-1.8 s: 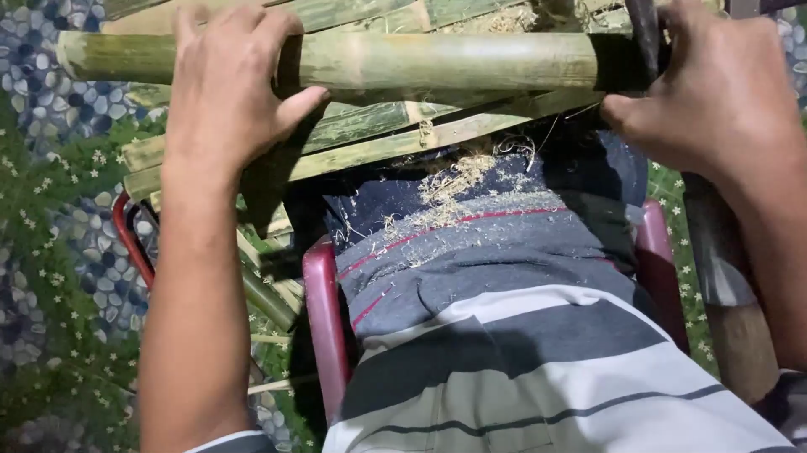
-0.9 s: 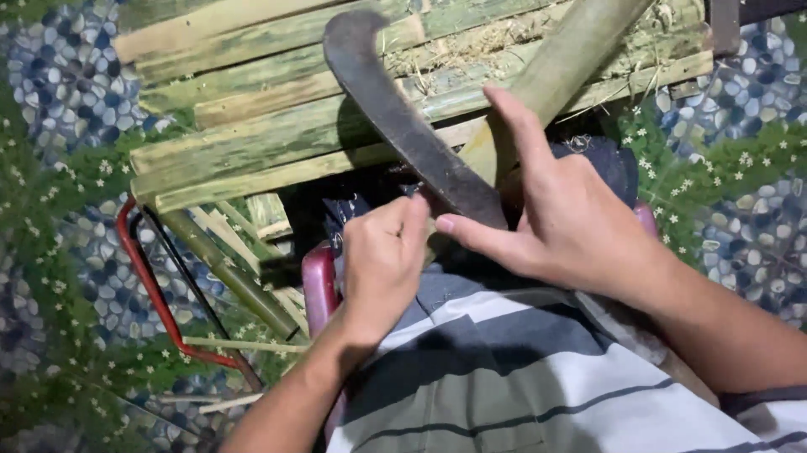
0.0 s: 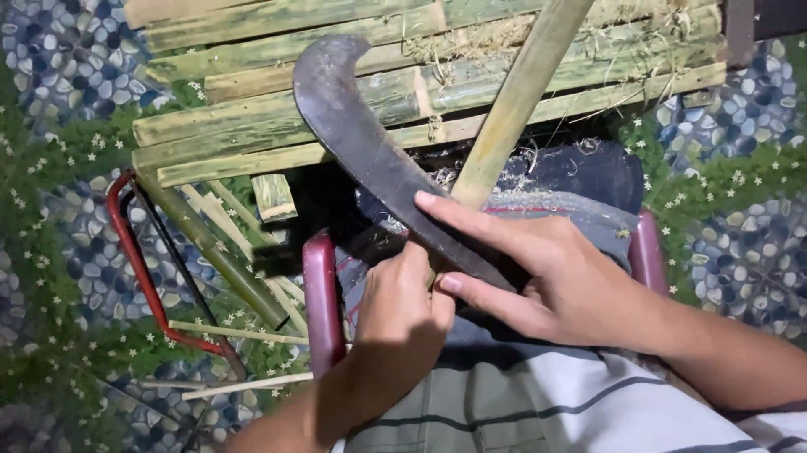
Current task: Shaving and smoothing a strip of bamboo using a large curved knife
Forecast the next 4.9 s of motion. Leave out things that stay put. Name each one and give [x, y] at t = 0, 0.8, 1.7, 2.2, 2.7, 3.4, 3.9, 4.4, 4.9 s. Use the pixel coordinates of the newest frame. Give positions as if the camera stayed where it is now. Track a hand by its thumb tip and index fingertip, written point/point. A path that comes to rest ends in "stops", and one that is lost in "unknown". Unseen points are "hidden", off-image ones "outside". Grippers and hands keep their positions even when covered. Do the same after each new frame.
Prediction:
long split bamboo strip: [485, 166] [495, 178] [490, 192] [509, 182] [514, 186] [505, 191] [495, 196] [500, 201] [503, 205]
large curved knife: [473, 258] [476, 236] [467, 262] [511, 217] [509, 239] [550, 170] [528, 207] [600, 119] [631, 112]
left hand: [434, 288]/[441, 258] [457, 285]/[457, 244] [453, 296]/[452, 278] [471, 277]/[464, 262] [467, 284]/[466, 272] [468, 269]/[460, 259] [466, 273]/[462, 265] [468, 276]/[465, 273] [470, 280]/[469, 279]
right hand: [457, 291]/[422, 204] [471, 266]/[444, 185] [478, 297]/[436, 230] [502, 242]/[480, 168] [503, 262]/[475, 190] [534, 199]/[505, 117] [522, 233]/[481, 162] [571, 136]/[548, 56] [595, 114]/[566, 45]

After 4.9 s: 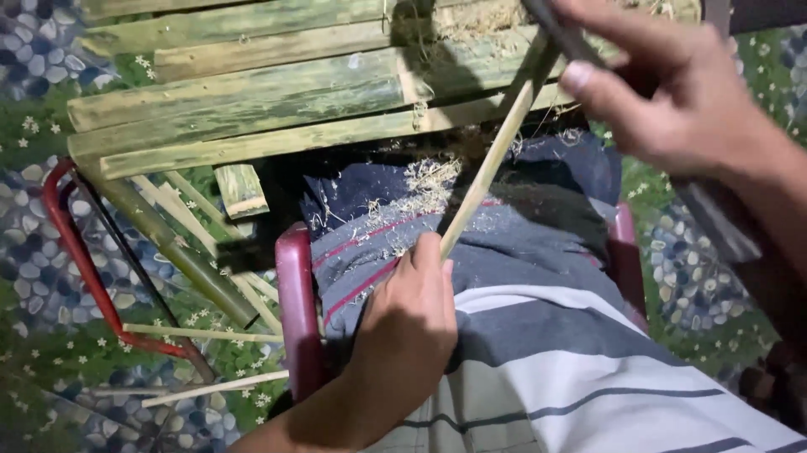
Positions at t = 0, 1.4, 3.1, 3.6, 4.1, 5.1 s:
long split bamboo strip: [479, 186] [472, 167] [456, 164] [454, 166] [450, 169] [417, 195]
large curved knife: [612, 82] [568, 85] hidden hidden [717, 67] [546, 118]
left hand: [447, 269]/[446, 267] [441, 249]/[440, 254] [418, 252]/[420, 243] [415, 259]/[418, 253] [415, 250]/[416, 253] [387, 230]/[428, 248]
right hand: [574, 85]/[543, 6] [543, 98]/[514, 42] outside unknown

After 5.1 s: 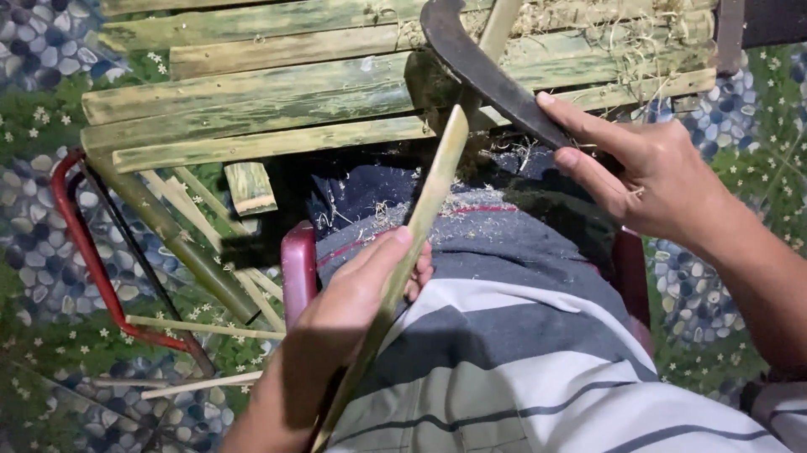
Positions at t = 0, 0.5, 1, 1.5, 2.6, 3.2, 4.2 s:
long split bamboo strip: [429, 204] [428, 210] [429, 215] [430, 218] [437, 219] [433, 209] [427, 201]
large curved knife: [555, 136] [516, 191] [507, 152] [512, 122] [512, 136] [498, 175] [502, 132]
left hand: [398, 236]/[436, 256] [402, 224]/[425, 264] [405, 235]/[426, 259] [407, 240]/[424, 263] [413, 240]/[433, 255] [402, 226]/[426, 257] [399, 222]/[426, 243]
right hand: [566, 154]/[546, 109] [518, 198]/[497, 150] [514, 168]/[494, 122] [514, 134]/[498, 92] [518, 153]/[500, 112] [493, 189]/[465, 135] [507, 156]/[476, 100]

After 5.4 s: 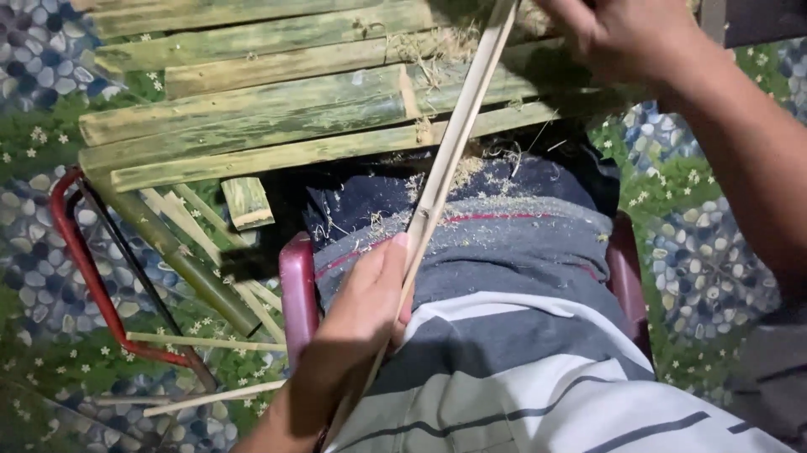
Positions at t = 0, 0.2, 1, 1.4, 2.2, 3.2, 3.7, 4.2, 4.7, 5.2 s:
long split bamboo strip: [427, 214] [434, 232] [431, 217] [433, 234] [436, 242] [436, 246] [434, 242] [413, 240] [403, 259] [401, 273]
large curved knife: hidden hidden [514, 144] [501, 205] [493, 212] [486, 226] [491, 223] [478, 248] [466, 238] [466, 230]
left hand: [399, 240]/[423, 272] [405, 252]/[429, 279] [403, 250]/[404, 260] [409, 258]/[414, 265] [439, 291]/[450, 281] [427, 268]/[432, 302] [426, 263]/[432, 297] [407, 283]/[404, 317] [412, 327]/[397, 338] [384, 357]/[380, 355]

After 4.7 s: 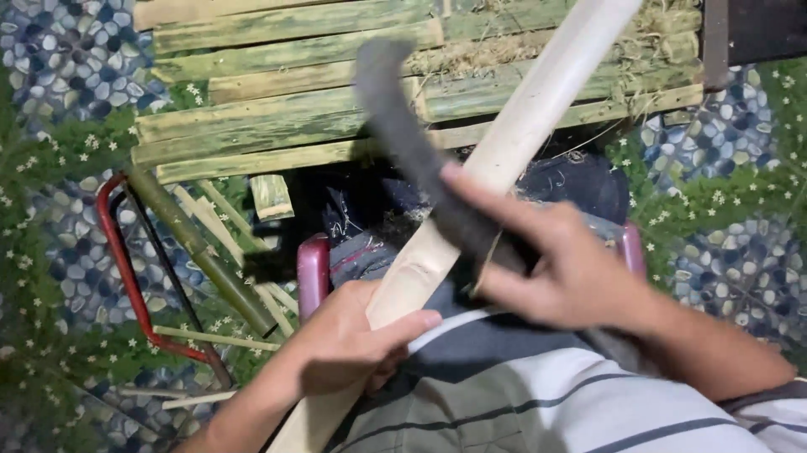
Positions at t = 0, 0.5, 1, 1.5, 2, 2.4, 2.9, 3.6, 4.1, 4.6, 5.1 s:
long split bamboo strip: [425, 259] [422, 273] [431, 271] [423, 238] [440, 206] [433, 192] [437, 170] [441, 158] [426, 159] [420, 166] [447, 160]
large curved knife: [485, 239] [486, 232] [516, 214] [468, 191] [495, 143] [506, 118] [512, 93] [566, 46] [519, 81] [520, 91] [552, 72]
left hand: [431, 323]/[415, 334] [402, 350]/[399, 349] [401, 358]/[392, 359] [405, 306]/[403, 310] [413, 264]/[409, 270] [412, 240]/[405, 250] [418, 209]/[416, 222] [425, 193]/[420, 205] [413, 190]/[410, 203] [407, 187]/[408, 197] [427, 181]/[423, 192]
right hand: [487, 276]/[454, 174] [494, 269]/[458, 165] [513, 253]/[483, 150] [475, 219]/[451, 128] [498, 183]/[476, 108] [504, 156]/[487, 88] [510, 124]/[502, 52] [554, 75]/[546, 1] [526, 105]/[508, 37] [520, 121]/[504, 50] [537, 103]/[531, 29]

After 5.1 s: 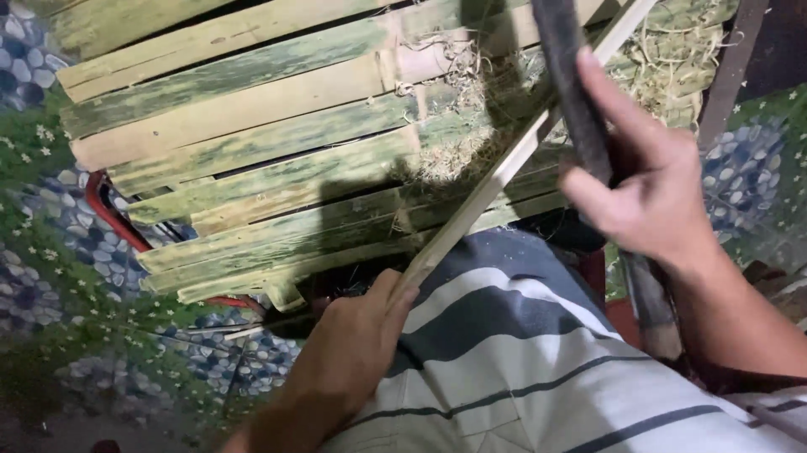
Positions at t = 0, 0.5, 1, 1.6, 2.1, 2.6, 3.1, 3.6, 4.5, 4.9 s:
long split bamboo strip: [435, 249] [446, 247] [450, 256] [448, 258] [448, 256] [444, 256] [439, 260] [447, 256] stops
large curved knife: [595, 157] [510, 220] [511, 215] [516, 243] [552, 196] [543, 203] [557, 199] [628, 135] [679, 189] [673, 190]
left hand: [410, 300]/[407, 296] [422, 306]/[440, 261] [432, 301]/[428, 290] [429, 308]/[418, 296] [431, 306]/[414, 307] [428, 316]/[418, 307] [420, 323]/[414, 312] [426, 316]/[414, 310] [426, 318]/[415, 302] [430, 314]/[418, 312]
right hand: [564, 187]/[572, 79] [506, 264]/[494, 167] [521, 248]/[495, 169] [505, 289]/[489, 197] [540, 235]/[529, 143] [540, 241]/[522, 146] [547, 224]/[537, 131] [597, 155]/[596, 49] [642, 127]/[649, 61] [645, 132]/[647, 49]

